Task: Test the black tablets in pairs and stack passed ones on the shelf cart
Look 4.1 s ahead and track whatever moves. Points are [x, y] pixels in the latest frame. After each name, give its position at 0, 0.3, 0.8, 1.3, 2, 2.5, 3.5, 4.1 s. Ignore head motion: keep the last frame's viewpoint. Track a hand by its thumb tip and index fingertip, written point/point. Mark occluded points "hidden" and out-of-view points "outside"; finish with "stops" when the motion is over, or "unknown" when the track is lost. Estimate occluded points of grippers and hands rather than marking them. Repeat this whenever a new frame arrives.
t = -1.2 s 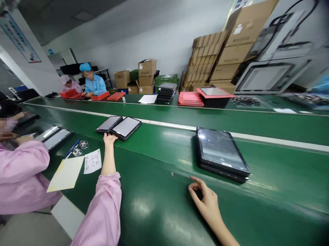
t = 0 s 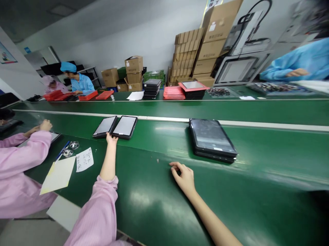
black tablet: [105, 126] [114, 133] [133, 156] [143, 196] [145, 198] stops
black tablet: [125, 126] [136, 129] [166, 160] [196, 234] [198, 232] stops
left hand: [107, 132]/[110, 130] [122, 137]/[126, 134] [144, 170]/[155, 170] outside [139, 208]/[129, 185] [129, 204]/[123, 184] [127, 206]/[127, 186] [127, 196]/[123, 176]
right hand: [173, 168]/[170, 166] [174, 169]/[170, 167] [195, 165]/[192, 161] outside/[224, 234] outside/[195, 236] outside/[182, 230] [192, 245]/[189, 221] [193, 237]/[192, 215]

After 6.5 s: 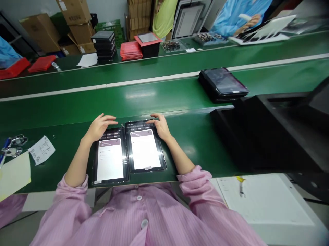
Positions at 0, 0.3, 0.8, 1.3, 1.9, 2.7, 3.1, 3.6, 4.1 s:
left hand: [109, 122]/[118, 124] [123, 119]/[126, 124] [123, 121]/[122, 130] [124, 127]/[125, 122] [127, 131]/[130, 121] [114, 135]/[116, 125] [112, 123]/[114, 125] [114, 151]/[123, 126] [114, 146]/[122, 136]
right hand: [156, 120]/[147, 122] [158, 118]/[148, 120] [160, 115]/[152, 119] [161, 114]/[153, 121] [165, 112]/[151, 114] [154, 124]/[152, 112] [153, 122]/[158, 110] [155, 136]/[149, 141] [155, 132]/[157, 128]

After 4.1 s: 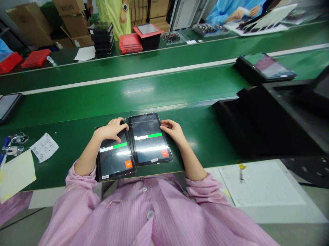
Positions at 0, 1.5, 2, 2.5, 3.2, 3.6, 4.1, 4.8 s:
left hand: [119, 141]/[126, 131] [121, 139]/[127, 120] unknown
right hand: [160, 126]/[161, 122] [160, 127]/[160, 122] [144, 157]/[140, 150] [134, 163]/[135, 156] [168, 105]/[162, 104] [163, 108]/[156, 103] [177, 111]/[168, 108] [176, 140]/[167, 135]

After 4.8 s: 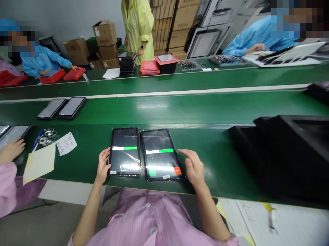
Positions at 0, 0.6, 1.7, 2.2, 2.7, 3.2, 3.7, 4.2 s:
black tablet: [160, 154] [160, 154] [158, 149] [160, 154] [143, 159] [122, 155] [159, 136] [165, 107]
left hand: [111, 162]/[107, 150] [118, 150]/[117, 139] [149, 146]/[143, 133] [154, 161]/[143, 152] unknown
right hand: [186, 158]/[177, 152] [176, 145]/[171, 138] [170, 134]/[170, 134] [179, 147]/[175, 139] [174, 154]/[166, 142] [143, 161]/[146, 149] [162, 165]/[159, 165] [165, 123]/[167, 125]

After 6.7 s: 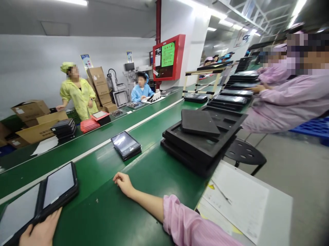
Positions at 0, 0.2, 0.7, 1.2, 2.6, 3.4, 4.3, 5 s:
black tablet: [19, 214] [40, 216] [68, 233] outside outside stops
black tablet: [59, 184] [73, 179] [104, 190] [127, 219] stops
left hand: [43, 219]/[50, 200] [68, 208]/[75, 192] [98, 241]/[100, 238] outside outside outside [101, 212]/[98, 192] [100, 236]/[102, 203]
right hand: [118, 182]/[114, 181] [119, 181]/[115, 180] [125, 181]/[124, 182] [150, 206]/[147, 202] outside/[123, 230] [129, 234]/[123, 217] [124, 173]/[118, 177] [123, 178]/[119, 183]

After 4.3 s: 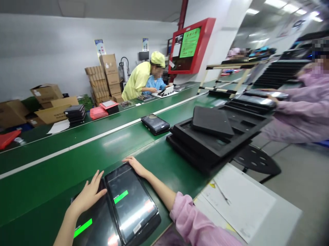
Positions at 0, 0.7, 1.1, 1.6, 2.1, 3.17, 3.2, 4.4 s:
left hand: [105, 188]/[104, 172] [103, 206]/[107, 182] [89, 202]/[91, 190] [89, 191]/[94, 180] [101, 173]/[103, 180] [102, 176]/[105, 178] [101, 176]/[104, 178] [93, 183]/[96, 172]
right hand: [129, 159]/[122, 162] [127, 164]/[123, 168] [131, 159]/[126, 166] [130, 162]/[126, 168] [133, 156]/[128, 160] [134, 154]/[127, 160] [135, 153]/[127, 161] [132, 160]/[132, 155]

